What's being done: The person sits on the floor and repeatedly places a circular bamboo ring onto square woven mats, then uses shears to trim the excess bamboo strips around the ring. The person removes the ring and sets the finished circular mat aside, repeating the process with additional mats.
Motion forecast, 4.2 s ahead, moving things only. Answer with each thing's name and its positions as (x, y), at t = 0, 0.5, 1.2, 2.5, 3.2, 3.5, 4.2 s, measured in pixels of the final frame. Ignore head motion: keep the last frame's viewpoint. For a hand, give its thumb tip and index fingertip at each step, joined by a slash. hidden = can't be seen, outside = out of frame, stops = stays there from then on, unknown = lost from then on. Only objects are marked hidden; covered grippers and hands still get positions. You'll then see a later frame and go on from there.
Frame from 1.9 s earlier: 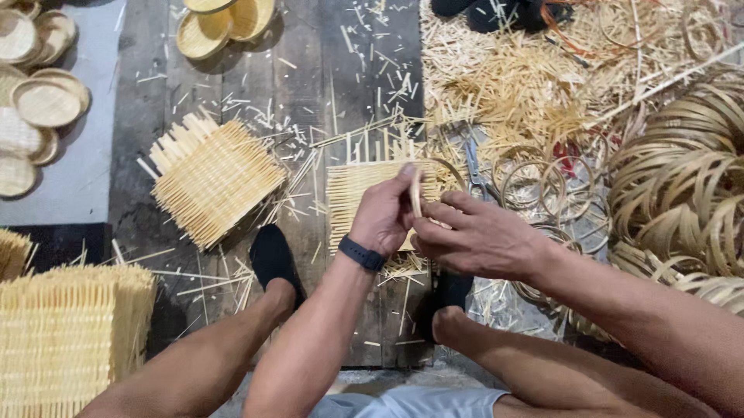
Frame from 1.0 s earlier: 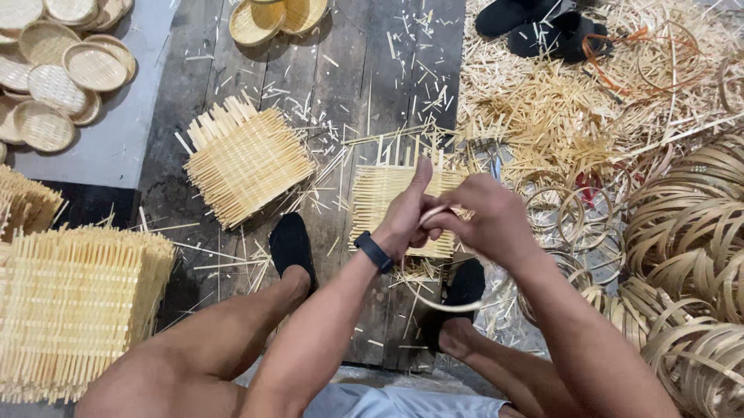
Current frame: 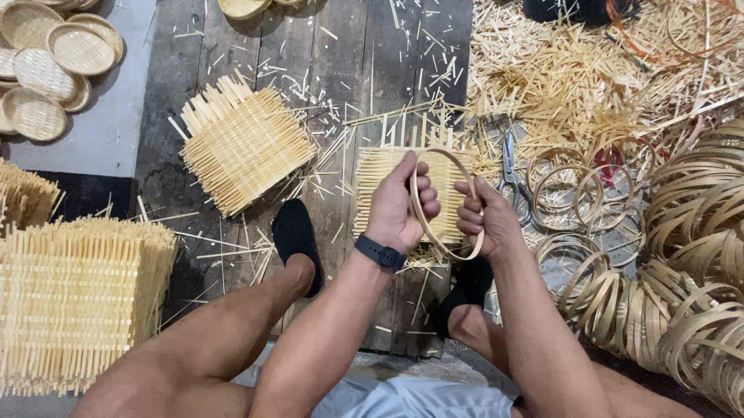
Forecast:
thin bamboo ring: (448, 206) (465, 227) hidden hidden hidden hidden hidden
bamboo ring: (606, 199) (606, 199) (603, 199) (405, 143) (420, 252) (422, 260) (405, 201)
left hand: (408, 153)/(418, 170) (439, 218)/(439, 241) (380, 186)/(379, 193) (384, 156)/(404, 159) (387, 143)/(395, 204) (381, 144)/(402, 201) (370, 153)/(360, 171)
right hand: (482, 178)/(462, 189) (518, 171)/(505, 184) (569, 202)/(579, 210) (414, 186)/(417, 183) (410, 202)/(399, 187) (400, 202)/(397, 191) (465, 161)/(450, 183)

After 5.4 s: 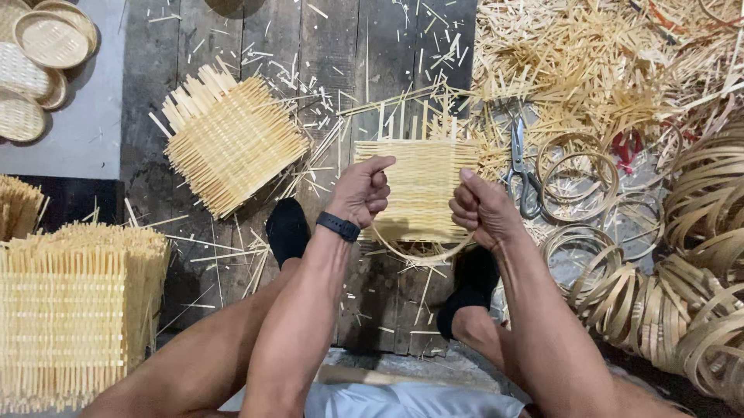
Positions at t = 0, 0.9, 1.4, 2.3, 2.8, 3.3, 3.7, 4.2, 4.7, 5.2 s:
bamboo ring: (423, 211) (404, 193) (406, 200) (414, 186) (405, 188) (404, 184) (403, 193) (402, 179) (393, 191) (411, 193)
woven bamboo mat: (415, 189) (415, 189) (415, 189) (414, 171) (408, 175) (411, 176) (413, 188) (411, 168) (401, 181) (419, 185)
metal shears: (518, 168) (518, 168) (518, 168) (518, 168) (518, 168) (518, 168) (505, 175) (499, 191) (444, 216) (464, 213)
left hand: (391, 157)/(373, 175) (367, 184)/(365, 179) (367, 193)/(361, 182) (407, 148)/(407, 146) (404, 148)/(400, 153) (405, 172)/(398, 156) (380, 219)/(386, 209) (415, 213)/(410, 168) (409, 219)/(399, 172) (414, 223)/(419, 179)
right hand: (467, 170)/(478, 199) (444, 190)/(448, 182) (446, 192)/(451, 185) (380, 224)/(383, 186) (416, 151)/(413, 152) (508, 148)/(505, 154) (492, 215)/(507, 207) (481, 213)/(486, 213) (436, 226)/(441, 239) (463, 226)/(487, 221)

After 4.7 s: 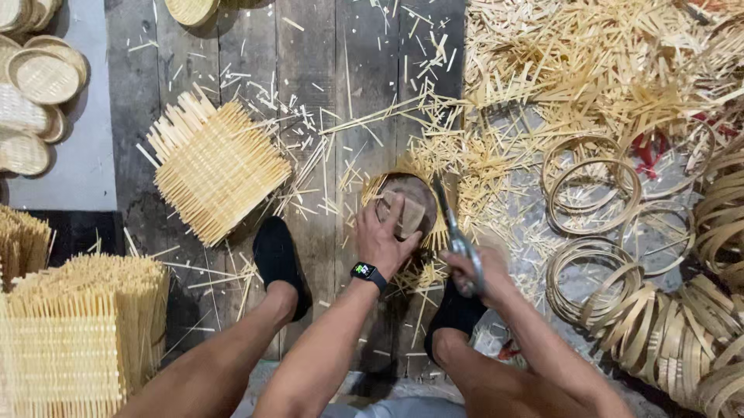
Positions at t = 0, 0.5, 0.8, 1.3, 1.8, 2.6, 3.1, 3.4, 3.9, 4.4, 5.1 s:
bamboo ring: (399, 210) (418, 213) (421, 216) (415, 213) (419, 216) (420, 215) (416, 213) (416, 212) (420, 213) stops
woven bamboo mat: (399, 210) (418, 215) stops
metal shears: (457, 236) (487, 222) (477, 205) (483, 203) (483, 205) (472, 206) (469, 195) (483, 212) (472, 204) (484, 204) (505, 182)
round wooden mold with block handle: (402, 209) (421, 212) (423, 215) (419, 214) (423, 214) (421, 217) (419, 215) (417, 214) (422, 216) (421, 219) (418, 221)
left hand: (419, 238)/(403, 191) (423, 244)/(425, 198) (412, 248)/(430, 205) (425, 244)/(431, 203) (419, 238)/(408, 192) (436, 235)/(402, 193) (421, 249)/(417, 189) (440, 234)/(395, 191) (434, 238)/(408, 194) (413, 248)/(426, 199) (406, 189)/(398, 185)
right hand: (445, 251)/(452, 262) (483, 239)/(513, 233) (487, 224)/(513, 214) (489, 220)/(506, 207) (485, 221)/(507, 206) (479, 224)/(504, 206) (479, 219)/(504, 199) (483, 230)/(509, 208) (488, 225)/(510, 208) (492, 222)/(513, 213) (496, 220)/(527, 197)

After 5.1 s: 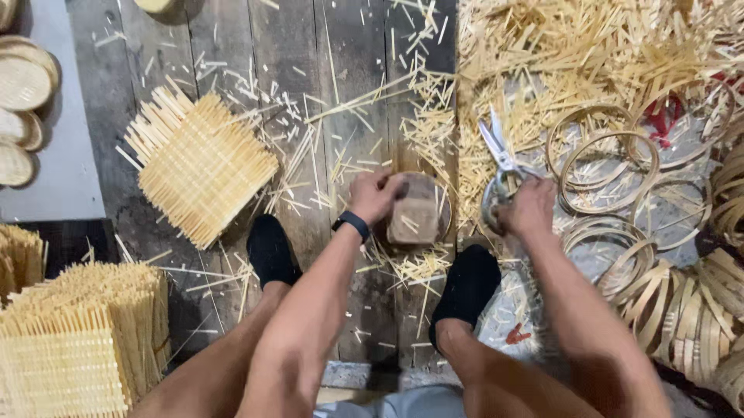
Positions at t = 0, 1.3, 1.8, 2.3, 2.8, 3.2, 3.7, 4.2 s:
bamboo ring: (415, 209) (385, 263) (342, 295) (319, 263) (61, 49) stops
woven bamboo mat: (415, 209) (385, 263) (342, 295) (319, 263) (61, 49) stops
round wooden mold with block handle: (415, 212) (413, 215) (409, 221) (442, 233) (446, 221) (418, 190) (429, 227) hidden
woven bamboo mat: (205, 167) (205, 167) (205, 167) (205, 167) (205, 167) (205, 155) (358, 161) (387, 210)
left hand: (400, 180)/(392, 175) (381, 232)/(387, 228) (381, 238)/(382, 219) (357, 195)/(372, 192) (318, 124)/(303, 115) (232, 207)/(213, 182) (365, 223)/(365, 234) (349, 218)/(337, 207)
right hand: (499, 205)/(531, 179) (453, 230)/(451, 232) (443, 232)/(448, 216) (447, 236)/(441, 215) (474, 225)/(454, 212) (437, 214)/(428, 188) (431, 230)/(428, 220) (427, 221)/(428, 212)

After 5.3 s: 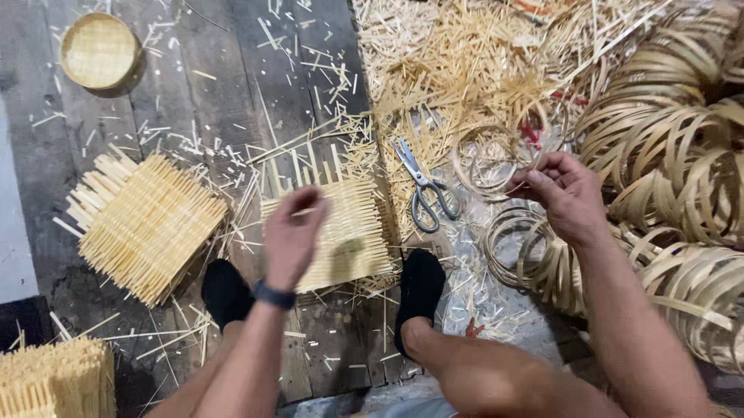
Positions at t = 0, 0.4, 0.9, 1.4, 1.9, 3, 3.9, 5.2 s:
bamboo ring: (500, 145) (498, 159) (434, 286) (361, 212) (356, 245) (340, 222) (340, 221) (339, 232)
thin bamboo ring: hidden hidden (429, 284) (445, 255) (445, 255) (445, 255) (445, 255) hidden
left hand: (325, 208)/(317, 195) (427, 206)/(448, 197) (376, 202)/(404, 252) (304, 199)/(337, 210) (303, 193)/(297, 210) (300, 232)/(294, 226) (299, 228)/(293, 222) (324, 188)/(318, 194)
right hand: (531, 172)/(530, 164) (561, 197)/(556, 189) (404, 269)/(396, 251) (369, 203)/(373, 185) (379, 191)/(410, 214) (368, 214)/(374, 208) (368, 206)/(372, 204) (338, 184)/(340, 187)

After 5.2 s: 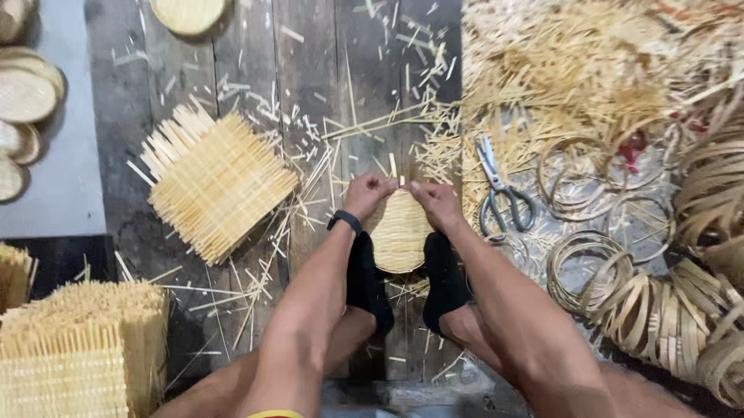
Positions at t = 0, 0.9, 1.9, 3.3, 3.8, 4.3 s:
metal shears: (498, 188) (498, 188) (490, 195) (468, 198) (472, 205) (479, 205)
round wooden mold with block handle: hidden (404, 227) (418, 204) (422, 216) (417, 219) (413, 216)
woven bamboo mat: (401, 228) (406, 236) (418, 203) (419, 216) (413, 216) (411, 215)
bamboo ring: (401, 229) (403, 232) (415, 204) (417, 216) (411, 217) (411, 216)
left hand: (397, 181)/(387, 185) (384, 238)/(375, 220) (431, 236)/(411, 181) (418, 244)/(425, 203) (411, 248)/(427, 202) (424, 233)/(386, 193)
right hand: (415, 181)/(414, 183) (509, 327)/(520, 307) (490, 236)/(503, 218) (475, 219)/(497, 202) (483, 217)/(492, 205) (477, 220)/(493, 210)

